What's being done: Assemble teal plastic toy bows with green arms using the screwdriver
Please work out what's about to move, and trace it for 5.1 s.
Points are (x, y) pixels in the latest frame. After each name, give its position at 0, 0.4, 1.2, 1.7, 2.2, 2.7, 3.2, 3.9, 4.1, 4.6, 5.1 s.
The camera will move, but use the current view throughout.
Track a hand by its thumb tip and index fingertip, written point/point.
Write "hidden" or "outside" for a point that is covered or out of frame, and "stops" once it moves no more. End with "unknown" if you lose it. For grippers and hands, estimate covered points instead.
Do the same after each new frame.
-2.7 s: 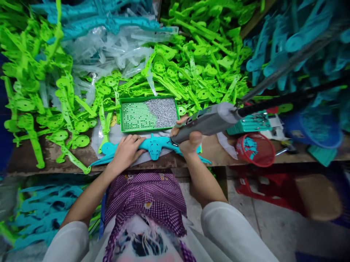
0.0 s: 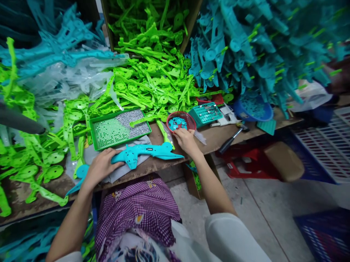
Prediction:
gray electric screwdriver: (16, 122) (16, 122) (16, 122) (16, 122) (16, 122) (16, 122) (16, 122) (16, 122) (16, 122) (114, 83) (133, 100)
red basket of small teal pieces: (181, 124) (191, 131) (214, 133) (213, 137) stops
right hand: (174, 133)/(171, 135) (187, 145)/(183, 143) (209, 132)/(211, 130) (210, 128)/(211, 128) (147, 146)/(146, 147) (144, 149)/(145, 154) (145, 151)/(144, 152) (136, 148)/(137, 135) (79, 137)/(104, 98) (83, 111)/(93, 101) (113, 108)/(113, 113)

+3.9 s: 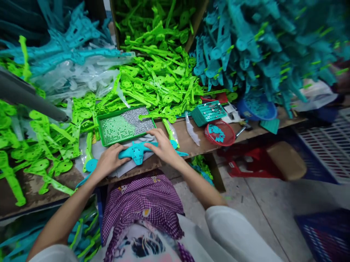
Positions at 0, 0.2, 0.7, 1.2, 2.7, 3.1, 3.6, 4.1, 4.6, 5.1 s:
gray electric screwdriver: (26, 96) (26, 96) (116, 82) (135, 98) (167, 121) (164, 123) (136, 103) (132, 107) (141, 101) (190, 125)
right hand: (143, 143)/(144, 132) (95, 131)/(117, 95) (98, 107)/(105, 98) (124, 105)/(122, 110) (160, 133)/(152, 127) (156, 133)/(151, 133) (134, 116)/(129, 119) (124, 113)/(122, 117) (135, 111)/(130, 112) (184, 135)/(166, 129)

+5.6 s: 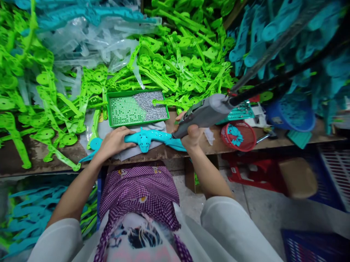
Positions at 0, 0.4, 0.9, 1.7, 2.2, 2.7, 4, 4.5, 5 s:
gray electric screwdriver: (203, 114) (203, 115) (220, 100) (156, 76) (145, 81) (147, 80) (247, 134) (241, 137) (248, 137)
left hand: (135, 144)/(136, 133) (135, 144)/(137, 133) (135, 143)/(136, 132) (115, 116)/(113, 111) (114, 113)/(113, 111) (104, 115)/(102, 112) unknown
right hand: (193, 129)/(176, 116) (189, 129)/(174, 121) (213, 112)/(192, 108) (146, 87)/(139, 92) (134, 86)/(130, 94) (136, 83)/(131, 90) (235, 144)/(209, 132) (226, 148)/(205, 139) (232, 150)/(207, 134)

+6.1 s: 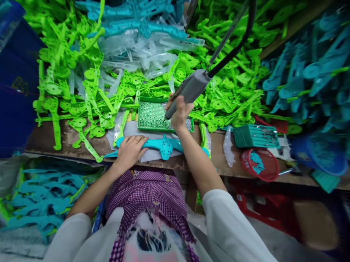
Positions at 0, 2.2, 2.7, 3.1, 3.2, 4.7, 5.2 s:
gray electric screwdriver: (189, 92) (296, 140) (121, 34) stops
teal toy bow with green arms: (166, 147) (167, 146) (165, 147) (163, 154) (165, 151) (173, 140) (183, 151)
left hand: (147, 147)/(149, 138) (151, 146)/(148, 136) (149, 148)/(146, 138) (147, 153)/(145, 142) (146, 150)/(145, 140) (224, 159)/(218, 157) (129, 143)/(122, 135)
right hand: (180, 96)/(169, 100) (250, 146)/(226, 140) (246, 129)/(232, 118) (220, 130)/(213, 133) (236, 130)/(227, 133) (276, 136)/(262, 139) (297, 161)/(290, 158)

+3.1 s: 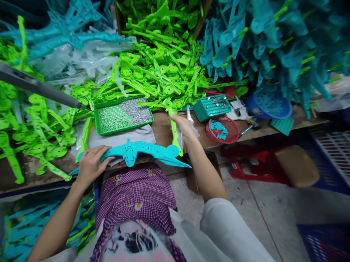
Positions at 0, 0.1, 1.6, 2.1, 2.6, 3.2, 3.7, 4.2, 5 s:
teal toy bow with green arms: (130, 152) (128, 149) (134, 136) (138, 143) (141, 147) (124, 149) (131, 154) (129, 140) (123, 134)
left hand: (113, 156)/(110, 147) (111, 153)/(109, 144) (178, 139)/(175, 139) (86, 152)/(80, 147) (60, 148)/(72, 140) (45, 163)/(46, 161) (44, 174)/(42, 173) (42, 170)/(20, 169) (54, 160)/(42, 160)
right hand: (170, 114)/(170, 118) (181, 110)/(178, 115) (208, 105)/(204, 110) (231, 120)/(224, 119) (270, 153)/(254, 131) (199, 136)/(202, 134) (78, 179)/(80, 165) (69, 177)/(72, 167) (160, 143)/(159, 140)

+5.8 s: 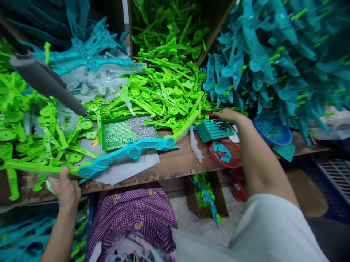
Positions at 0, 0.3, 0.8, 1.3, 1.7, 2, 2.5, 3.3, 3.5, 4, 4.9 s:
teal toy bow with green arms: (134, 150) (134, 150) (133, 150) (134, 150) (135, 151) (135, 149) (135, 150) (132, 166) stops
left hand: (69, 168)/(61, 169) (69, 166)/(60, 171) (69, 167)/(58, 169) (68, 166)/(59, 168) (67, 166)/(58, 167) (69, 167)/(58, 166) (68, 167)/(57, 167) (66, 183)/(55, 178) (69, 181)/(61, 174) (87, 191)/(88, 190) (121, 175)/(123, 164)

